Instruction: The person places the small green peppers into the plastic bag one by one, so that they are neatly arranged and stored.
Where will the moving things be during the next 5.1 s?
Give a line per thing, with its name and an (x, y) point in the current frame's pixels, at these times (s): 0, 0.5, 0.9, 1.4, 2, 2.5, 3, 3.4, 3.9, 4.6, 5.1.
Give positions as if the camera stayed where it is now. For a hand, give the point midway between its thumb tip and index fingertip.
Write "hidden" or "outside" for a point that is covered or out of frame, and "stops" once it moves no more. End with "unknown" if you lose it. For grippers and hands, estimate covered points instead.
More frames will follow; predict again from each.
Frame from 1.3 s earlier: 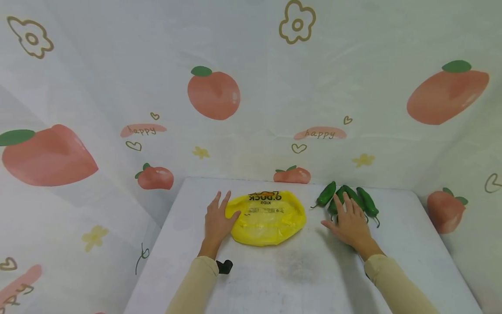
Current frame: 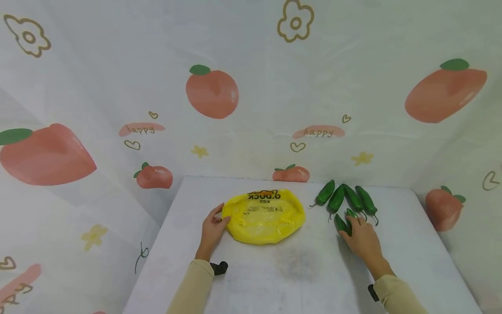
slender green pepper: (343, 227) (342, 226) (339, 227) (338, 224) (331, 219) (319, 211) (305, 206) (293, 206) (278, 204) (263, 205) (257, 212)
right hand: (344, 226) (342, 231) (340, 231) (336, 223) (327, 213) (317, 205) (303, 201) (290, 201) (275, 198) (260, 199) (254, 207)

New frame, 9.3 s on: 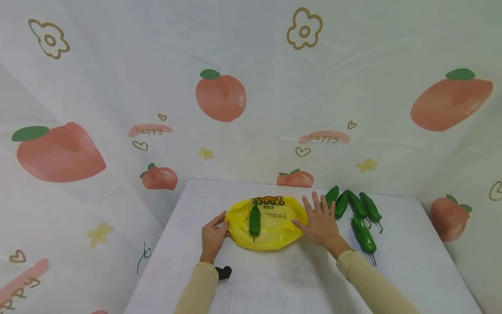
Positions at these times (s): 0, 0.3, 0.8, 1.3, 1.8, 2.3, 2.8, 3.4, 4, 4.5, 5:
large green pepper: (363, 235) (363, 235) (363, 235) (363, 235) (363, 235) (363, 235) (363, 235) (361, 231) (360, 226) (355, 219) (349, 215)
right hand: (297, 210) (306, 212) (319, 214) (331, 217) (344, 221) (354, 225) (358, 230) (361, 231) (358, 223) (354, 214) (349, 207)

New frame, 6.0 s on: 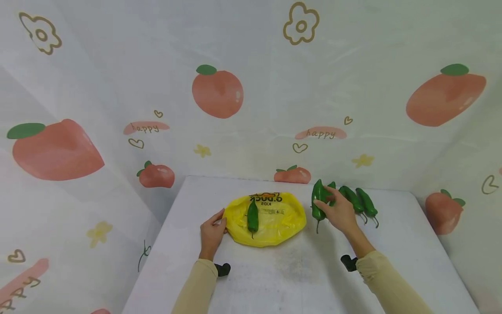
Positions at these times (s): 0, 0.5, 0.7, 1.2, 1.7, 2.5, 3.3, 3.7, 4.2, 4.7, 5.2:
large green pepper: (318, 201) (304, 197) (300, 196) (289, 201) (280, 203) (267, 209) (263, 214) stops
right hand: (320, 195) (304, 190) (301, 190) (288, 195) (278, 198) (267, 203) (261, 210) (260, 211) (260, 212) (258, 213) (253, 214)

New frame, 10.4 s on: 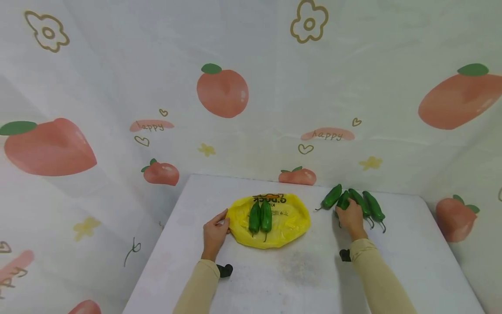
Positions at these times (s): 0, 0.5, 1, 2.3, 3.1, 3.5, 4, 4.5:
plump green pepper: (343, 202) (342, 202) (340, 201) (326, 200) (308, 200) (300, 198) (290, 201) (280, 206)
right hand: (344, 204) (344, 204) (343, 200) (328, 195) (310, 194) (301, 193) (289, 195) (279, 201)

